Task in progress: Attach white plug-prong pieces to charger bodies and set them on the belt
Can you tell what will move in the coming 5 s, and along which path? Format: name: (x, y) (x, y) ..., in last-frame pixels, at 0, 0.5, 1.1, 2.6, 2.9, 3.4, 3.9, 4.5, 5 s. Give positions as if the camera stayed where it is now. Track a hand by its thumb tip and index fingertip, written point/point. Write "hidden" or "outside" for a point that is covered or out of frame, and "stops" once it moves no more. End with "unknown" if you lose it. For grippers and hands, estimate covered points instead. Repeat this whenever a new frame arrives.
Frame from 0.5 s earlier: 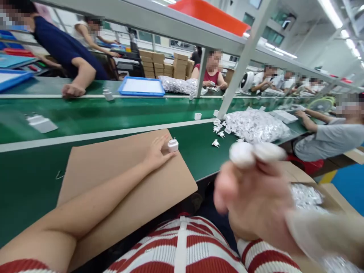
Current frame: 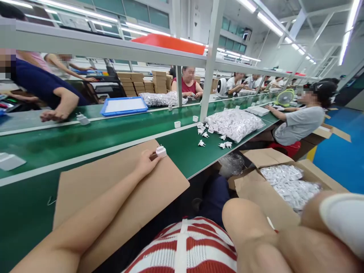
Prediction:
white charger body: (161, 152) (161, 152) (126, 132) (95, 128) stops
white charger body: (177, 124) (177, 124) (177, 124) (142, 136) (141, 136) (138, 137) (135, 136) (137, 136) (139, 136)
white plug-prong piece: (161, 149) (161, 149) (125, 128) (92, 123) stops
white plug-prong piece: hidden hidden (193, 122) (147, 134) (151, 133) (137, 132) (133, 132) (138, 135) (139, 135)
left hand: (161, 157)/(160, 152) (163, 156)/(161, 153) (130, 134)/(125, 133) (154, 150)/(151, 150) (155, 151)/(152, 150) (157, 151)/(154, 153) (158, 151)/(154, 151) (153, 150)/(153, 147) (149, 146)/(148, 142)

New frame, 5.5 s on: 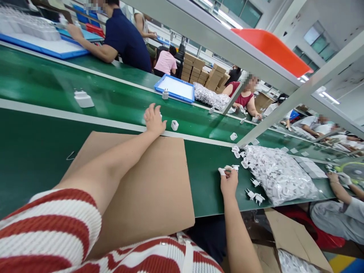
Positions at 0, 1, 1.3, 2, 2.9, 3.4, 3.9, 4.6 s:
white charger body: (158, 138) (118, 109) stops
white charger body: (175, 125) (173, 153) (168, 150) (164, 149) (201, 153) (177, 121) (152, 115) (152, 115)
white charger body: (234, 136) (234, 136) (234, 136) (234, 136) (234, 136) (234, 136) (199, 127) (193, 162)
white plug-prong piece: (157, 134) (115, 104) stops
white plug-prong piece: (227, 171) (183, 154) (181, 152) (178, 151) (191, 149) (173, 117) (131, 107) (131, 107)
white plug-prong piece: (236, 168) (236, 168) (236, 168) (236, 168) (236, 168) (222, 155) (215, 154) (194, 160)
left hand: (166, 121)/(160, 107) (186, 159)/(181, 157) (186, 160)/(181, 158) (186, 160)/(181, 157) (183, 153)/(181, 147) (167, 124)/(161, 116) (203, 135)/(195, 128) (189, 169)/(186, 164)
right hand: (221, 168)/(225, 167) (189, 156)/(184, 152) (189, 156)/(183, 152) (191, 156)/(183, 152) (202, 152)/(206, 145) (220, 156)/(221, 152) (212, 153)/(213, 150) (194, 162)/(190, 161)

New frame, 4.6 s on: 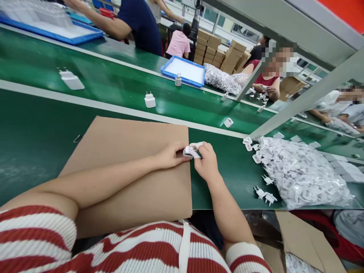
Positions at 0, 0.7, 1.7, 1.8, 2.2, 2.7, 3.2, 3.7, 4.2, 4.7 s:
white charger body: (188, 153) (183, 151) (190, 152) (190, 137) (172, 104) (159, 103) stops
white charger body: (229, 122) (229, 122) (229, 122) (229, 122) (229, 122) (198, 115) (191, 152) (183, 151) stops
white plug-prong piece: (192, 150) (187, 150) (192, 150) (191, 134) (173, 100) (158, 97) stops
white plug-prong piece: (249, 147) (249, 147) (249, 147) (247, 147) (239, 146) (217, 144) (210, 147) (187, 148) stops
left hand: (191, 159)/(188, 154) (191, 158)/(188, 155) (190, 153)/(188, 149) (187, 140)/(185, 135) (173, 109)/(169, 104) (199, 120)/(201, 114) (193, 156)/(192, 151) (192, 155)/(188, 152) stops
right hand: (196, 152)/(191, 150) (196, 154)/(189, 153) (211, 140)/(215, 131) (232, 142)/(236, 137) (238, 149)/(237, 144) (213, 145)/(214, 139) (208, 145)/(206, 138) (197, 151)/(191, 149) stops

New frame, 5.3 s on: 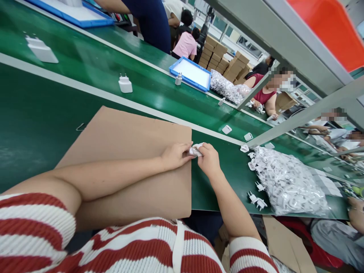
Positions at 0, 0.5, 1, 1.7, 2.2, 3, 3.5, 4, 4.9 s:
white charger body: (193, 151) (194, 152) (195, 132) (195, 113) (185, 105) stops
white charger body: (226, 130) (226, 130) (226, 130) (226, 130) (226, 130) (226, 130) (226, 130) (226, 130) (169, 104)
white plug-prong piece: (196, 149) (197, 150) (196, 130) (196, 108) (186, 101) stops
heap of white plug-prong pieces: hidden hidden (276, 169) (274, 167) (269, 167) (257, 175) (252, 174) (253, 175) (249, 177)
right hand: (201, 154)/(195, 153) (200, 154)/(194, 152) (236, 174)/(243, 164) (263, 170)/(265, 168) (271, 159)/(277, 162) (259, 167)/(261, 166) (270, 162)/(278, 165) (261, 164)/(265, 162) (224, 142)/(222, 134)

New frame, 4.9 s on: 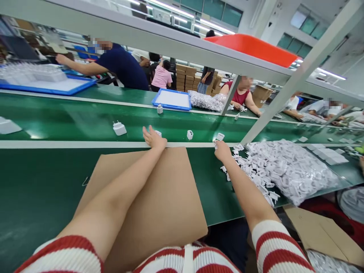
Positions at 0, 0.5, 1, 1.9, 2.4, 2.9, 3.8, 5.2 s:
white charger body: (158, 134) (178, 152) (180, 165) (180, 166) (145, 132) (94, 136) stops
white charger body: (190, 134) (190, 134) (190, 134) (190, 134) (190, 134) (153, 133) (179, 164) (172, 134)
white plug-prong piece: (217, 144) (200, 158) (188, 158) (181, 163) (145, 128) (90, 132) stops
white plug-prong piece: hidden hidden hidden hidden (223, 148) (214, 151) (184, 162) (171, 130)
left hand: (163, 141)/(152, 128) (183, 152)/(177, 149) (189, 169)/(186, 165) (187, 167)/(187, 164) (145, 132)/(140, 130) (156, 134)/(150, 131) (188, 167)/(185, 165) (172, 135)/(170, 133)
right hand: (218, 149)/(214, 142) (200, 154)/(196, 149) (196, 158)/(191, 158) (190, 161)/(187, 151) (218, 152)/(219, 148) unknown

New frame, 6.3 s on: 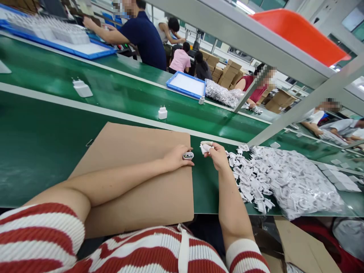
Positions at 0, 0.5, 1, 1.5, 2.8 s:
white plug-prong piece: (205, 148) (192, 149) stops
left hand: (194, 164)/(194, 153) (192, 159)/(188, 156) (192, 159)/(188, 156) (192, 159)/(188, 156) (188, 153)/(187, 154)
right hand: (203, 147)/(201, 143) (193, 150)/(198, 147) (192, 150)/(189, 150) (192, 151)/(189, 150) (198, 161)/(203, 147)

